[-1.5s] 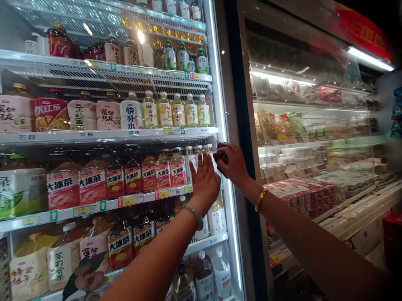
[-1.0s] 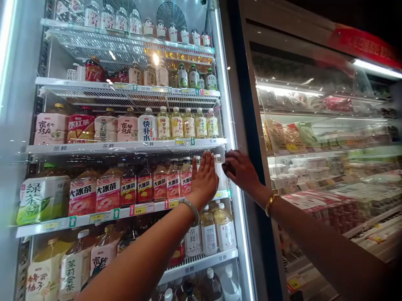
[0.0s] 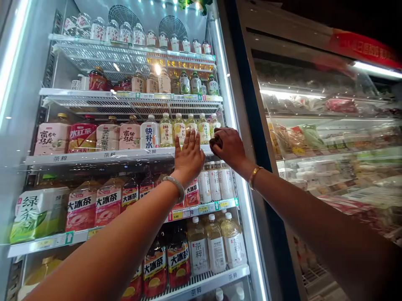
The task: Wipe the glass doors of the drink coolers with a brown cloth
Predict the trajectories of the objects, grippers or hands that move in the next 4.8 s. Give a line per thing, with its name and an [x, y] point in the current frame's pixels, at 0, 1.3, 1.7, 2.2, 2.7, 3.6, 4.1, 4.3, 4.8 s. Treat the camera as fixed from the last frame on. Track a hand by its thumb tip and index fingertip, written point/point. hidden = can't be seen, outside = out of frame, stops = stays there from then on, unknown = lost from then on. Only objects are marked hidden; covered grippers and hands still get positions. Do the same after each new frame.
brown cloth: [216, 142] [166, 141] [162, 134] [155, 137] [141, 135] [135, 148] [122, 148] [98, 146] [87, 157]
left hand: [201, 151]/[198, 132] [163, 146]/[160, 129] [158, 148]/[157, 130] [147, 150]/[144, 131] [137, 151]/[134, 131] [117, 155]/[113, 135] [102, 157]/[100, 136] [96, 158]/[94, 138] [88, 164]/[87, 143]
right hand: [213, 144]/[211, 137] [165, 143]/[160, 135] [159, 134]/[158, 129] [153, 138]/[151, 130] [141, 138]/[139, 130] [127, 145]/[124, 140] [114, 146]/[111, 141] [94, 144]/[93, 142] [83, 154]/[81, 148]

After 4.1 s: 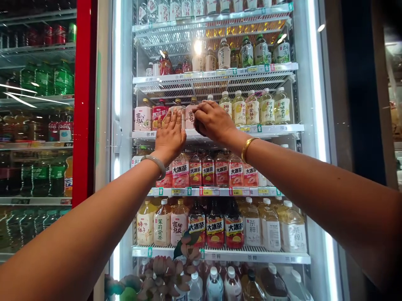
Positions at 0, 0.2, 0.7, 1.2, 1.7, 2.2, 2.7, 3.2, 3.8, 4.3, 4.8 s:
brown cloth: [200, 123] [182, 121] [175, 129] [177, 133] [179, 142] [203, 146] [227, 154] [221, 159] [233, 152] [229, 121] [195, 76]
left hand: [184, 130]/[181, 112] [181, 131]/[176, 114] [175, 136]/[172, 118] [175, 139]/[171, 122] [177, 146]/[174, 129] [201, 149]/[196, 133] [213, 154]/[208, 136] [213, 156]/[209, 139] [218, 144]/[218, 126] [211, 134]/[212, 115] [184, 92]/[183, 68]
right hand: [195, 121]/[190, 117] [181, 119]/[177, 117] [174, 127]/[170, 123] [177, 131]/[173, 126] [181, 140]/[176, 136] [203, 144]/[197, 139] [227, 151]/[220, 145] [224, 155]/[217, 148] [229, 156]/[224, 147] [226, 137]/[218, 124] [195, 82]/[187, 73]

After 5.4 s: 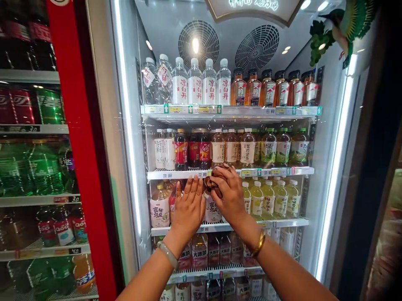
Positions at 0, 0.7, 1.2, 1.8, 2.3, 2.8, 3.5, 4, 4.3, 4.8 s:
brown cloth: [214, 182] [201, 192] [183, 171] [183, 127] [182, 111] [156, 92] [115, 91] [78, 87] [57, 86] [46, 82]
left hand: [202, 199]/[202, 181] [187, 193]/[188, 176] [178, 179]/[177, 158] [168, 148]/[162, 127] [173, 123]/[170, 101] [141, 110]/[137, 86] [96, 101]/[89, 73] [67, 101]/[63, 75] [54, 94]/[54, 71] [57, 83]/[53, 61]
right hand: [216, 191]/[210, 182] [200, 197]/[193, 189] [180, 171]/[172, 165] [179, 127]/[174, 121] [181, 112]/[173, 107] [154, 92]/[146, 85] [116, 95]/[109, 73] [83, 92]/[65, 77] [47, 79]/[35, 66] [49, 83]/[35, 70]

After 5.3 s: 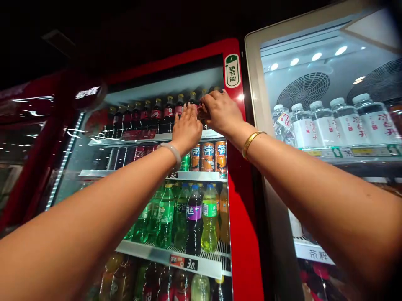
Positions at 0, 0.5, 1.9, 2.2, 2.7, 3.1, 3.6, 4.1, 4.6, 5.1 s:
brown cloth: [204, 112] [201, 108] [173, 125] [168, 114] [169, 127] [157, 120] [148, 115] [141, 114] [138, 121] [128, 124]
left hand: [199, 124]/[196, 108] [170, 121]/[172, 105] [165, 128]/[169, 112] [161, 124]/[162, 110] [170, 132]/[163, 111] [160, 125]/[159, 115] [153, 122]/[152, 114] [149, 121]/[148, 114] [144, 125]/[144, 116] unknown
right hand: [207, 112]/[205, 103] [196, 113]/[198, 101] [169, 126]/[171, 119] [163, 111]/[170, 107] [166, 111]/[164, 104] [158, 112]/[162, 111] [157, 122]/[159, 114] [159, 123]/[160, 113] [158, 123]/[160, 113] [141, 124]/[147, 113]

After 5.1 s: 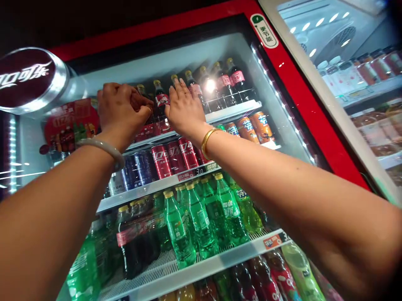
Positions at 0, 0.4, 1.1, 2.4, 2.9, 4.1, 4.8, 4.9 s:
brown cloth: [151, 106] [137, 113] [114, 121] [86, 191] [98, 194] [122, 171] [173, 172] [164, 168]
right hand: [168, 104]/[166, 91] [161, 113]/[152, 100] [155, 117]/[149, 102] [117, 164]/[116, 139] [119, 166]/[113, 144] [146, 165]/[135, 146] [182, 154]/[167, 142] [183, 154]/[168, 142]

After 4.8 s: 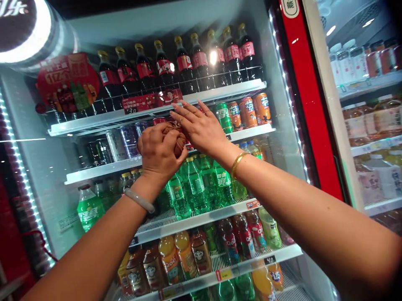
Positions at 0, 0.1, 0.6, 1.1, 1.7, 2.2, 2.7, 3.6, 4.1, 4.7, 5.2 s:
brown cloth: [176, 142] [168, 138] [167, 132] [167, 126] [209, 125] [207, 120] [227, 116] [247, 115] [243, 121] [265, 110] [281, 115]
left hand: [181, 146]/[177, 135] [175, 140]/[169, 128] [181, 138]/[174, 125] [182, 132]/[173, 120] [219, 127]/[206, 116] [224, 122]/[212, 114] [240, 117]/[230, 104] [264, 107]/[242, 94] [248, 102]/[233, 82] [245, 128]/[245, 99] [251, 141]/[253, 115]
right hand: [186, 125]/[171, 113] [186, 126]/[172, 113] [190, 121]/[176, 109] [209, 122]/[193, 111] [217, 118]/[207, 104] [226, 119]/[211, 108] [234, 116]/[223, 102] [252, 120]/[244, 93] [241, 124]/[234, 112] [263, 111]/[256, 107] [277, 121]/[274, 115]

